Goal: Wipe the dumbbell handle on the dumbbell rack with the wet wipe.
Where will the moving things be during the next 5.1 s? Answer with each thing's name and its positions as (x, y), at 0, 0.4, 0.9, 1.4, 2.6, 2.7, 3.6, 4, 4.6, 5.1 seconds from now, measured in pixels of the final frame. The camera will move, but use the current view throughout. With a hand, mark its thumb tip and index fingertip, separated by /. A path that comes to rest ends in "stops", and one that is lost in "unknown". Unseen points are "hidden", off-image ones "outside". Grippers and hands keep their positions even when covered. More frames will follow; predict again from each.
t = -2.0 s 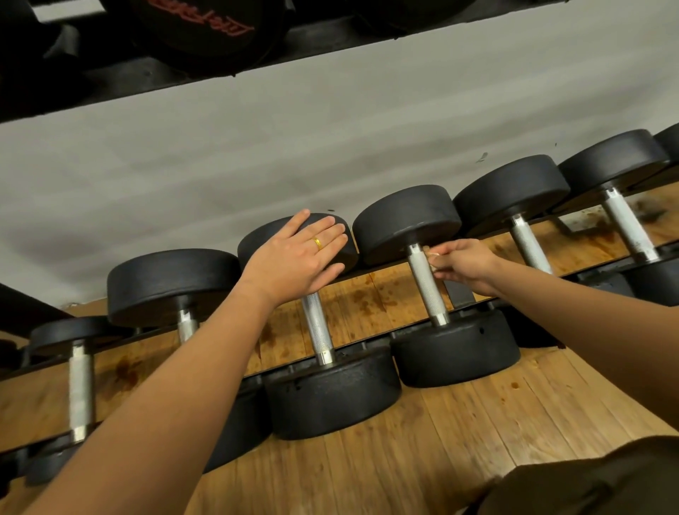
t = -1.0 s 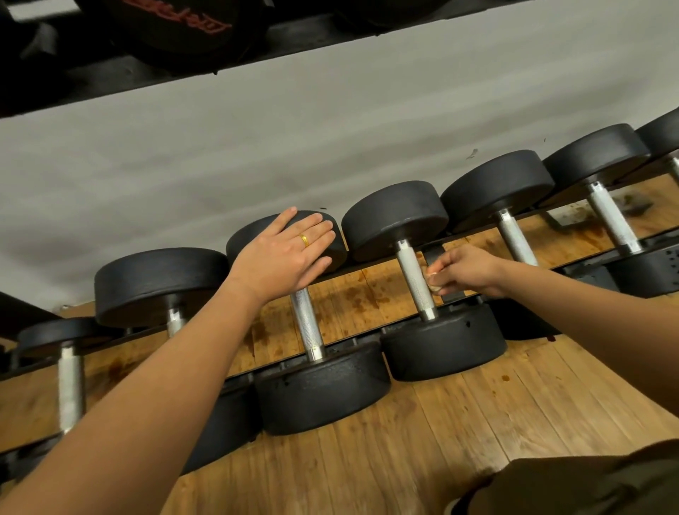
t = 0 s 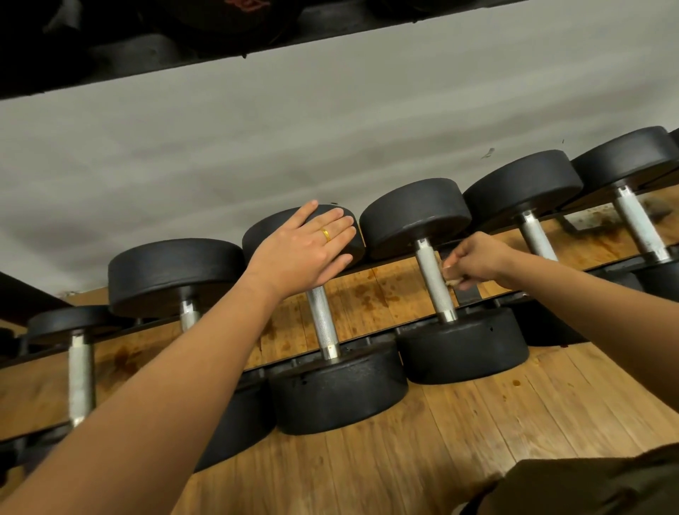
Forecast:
small crumpled wet wipe: (447, 274) (441, 264) (452, 297) (452, 305) (439, 283) (445, 310) (431, 263) (447, 307) (412, 255) (410, 253)
right hand: (445, 274)/(444, 272) (443, 268)/(442, 266) (451, 298)/(451, 292) (458, 311)/(456, 304) (444, 290)/(446, 285) (448, 311)/(449, 304) (436, 267)/(432, 263) (451, 305)/(445, 302) (465, 273)/(417, 256) (474, 258)/(419, 257)

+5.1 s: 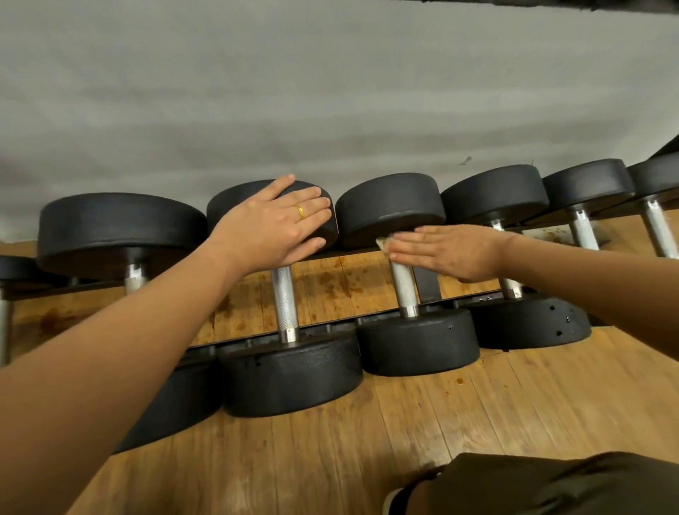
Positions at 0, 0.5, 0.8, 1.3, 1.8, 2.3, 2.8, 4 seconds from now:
small crumpled wet wipe: (382, 244) (383, 248) (384, 274) (378, 269) (375, 277) (372, 249) hidden (303, 256)
left hand: (320, 234)/(321, 201) (320, 234)/(320, 202) (320, 233)/(320, 201) (320, 234)/(320, 202) (320, 232)/(320, 201) (321, 233)/(321, 202) (292, 254)/(311, 210) (133, 289)/(130, 217)
right hand: (442, 258)/(391, 250) (440, 261)/(390, 254) (445, 274)/(394, 276) (425, 281)/(384, 272) (409, 292)/(380, 279) (408, 267)/(377, 254) (407, 298)/(376, 296) (303, 254)/(306, 247)

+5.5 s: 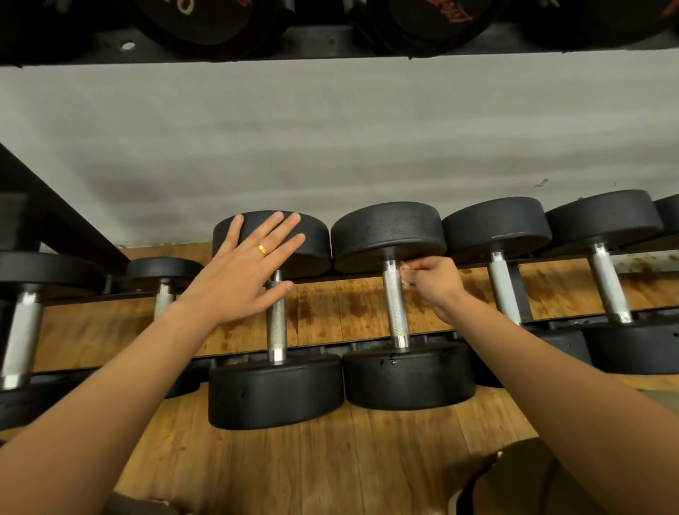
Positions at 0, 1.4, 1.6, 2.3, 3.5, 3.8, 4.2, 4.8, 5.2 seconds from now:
small crumpled wet wipe: (405, 276) (408, 291) (406, 279) (408, 292) (408, 296) (404, 275) (411, 304) (419, 335) (400, 273)
left hand: (292, 282)/(298, 232) (301, 279)/(302, 229) (301, 279)/(302, 229) (302, 278)/(302, 228) (290, 254)/(302, 227) stops
right hand: (403, 272)/(399, 270) (407, 293)/(406, 286) (403, 280)/(403, 275) (406, 293)/(405, 286) (404, 291)/(404, 293) (401, 268)/(400, 267) (406, 300)/(405, 300) (414, 333)/(414, 327) (394, 268)/(396, 266)

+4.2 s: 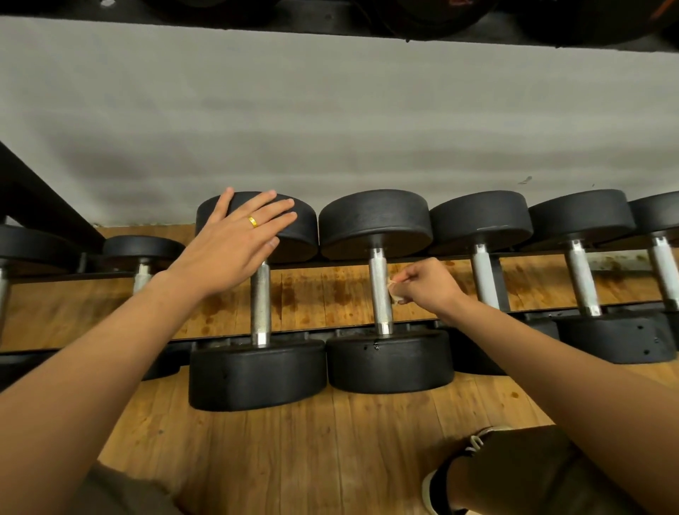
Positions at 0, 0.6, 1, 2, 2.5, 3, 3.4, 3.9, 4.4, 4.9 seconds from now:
small crumpled wet wipe: (396, 292) (402, 322) (387, 262) (393, 324) (379, 260) (374, 263) (376, 289) (379, 278) hidden hidden
right hand: (391, 288)/(390, 288) (397, 320)/(398, 315) (381, 256)/(383, 254) (388, 323)/(387, 317) (379, 265)/(378, 256) (378, 264)/(378, 261) (383, 292)/(380, 289) (411, 289)/(381, 272) (413, 288)/(368, 283) (408, 283)/(365, 275)

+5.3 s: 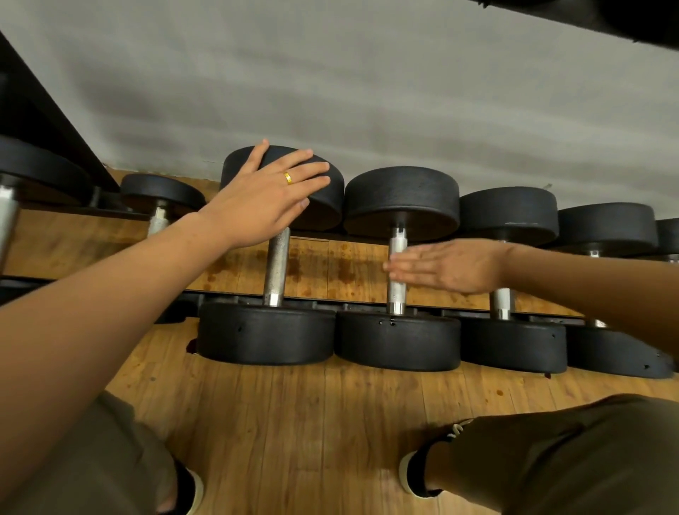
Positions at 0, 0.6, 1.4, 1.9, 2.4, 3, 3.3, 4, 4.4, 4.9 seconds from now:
left hand: (305, 199)/(327, 174) (304, 199)/(326, 174) (304, 199)/(327, 174) (304, 198)/(327, 174) (303, 198)/(325, 174) (301, 198)/(327, 174) (266, 200)/(298, 169) (204, 201)/(224, 161) (176, 231)/(192, 185) (173, 233)/(193, 186)
right hand: (429, 282)/(389, 268) (423, 260)/(382, 243) unknown

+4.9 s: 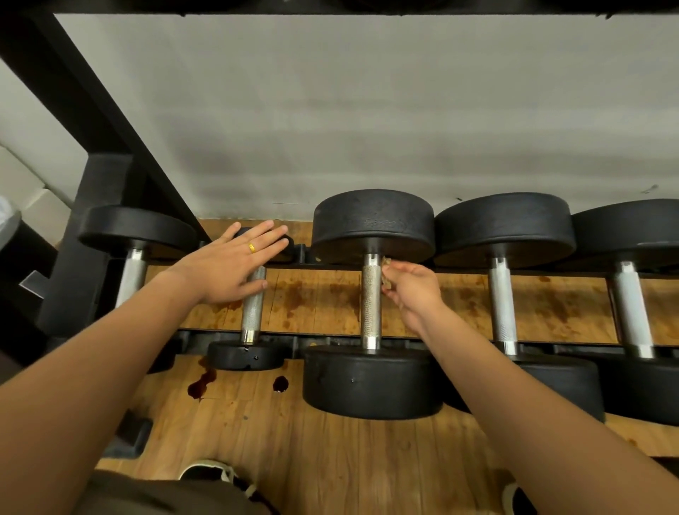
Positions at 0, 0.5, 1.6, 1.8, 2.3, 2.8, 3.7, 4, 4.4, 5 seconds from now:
small crumpled wet wipe: (386, 276) (385, 279) (391, 331) (389, 325) (384, 270) (383, 278) (387, 322) (378, 266) (381, 299) (384, 313)
right hand: (383, 269)/(383, 264) (386, 267)/(379, 265) (390, 330)/(385, 325) (385, 323)/(384, 317) (383, 260)/(382, 258) (382, 269)/(379, 270) (382, 319)/(382, 316) (377, 259)/(376, 257) (377, 296)/(379, 294) (381, 312)/(384, 308)

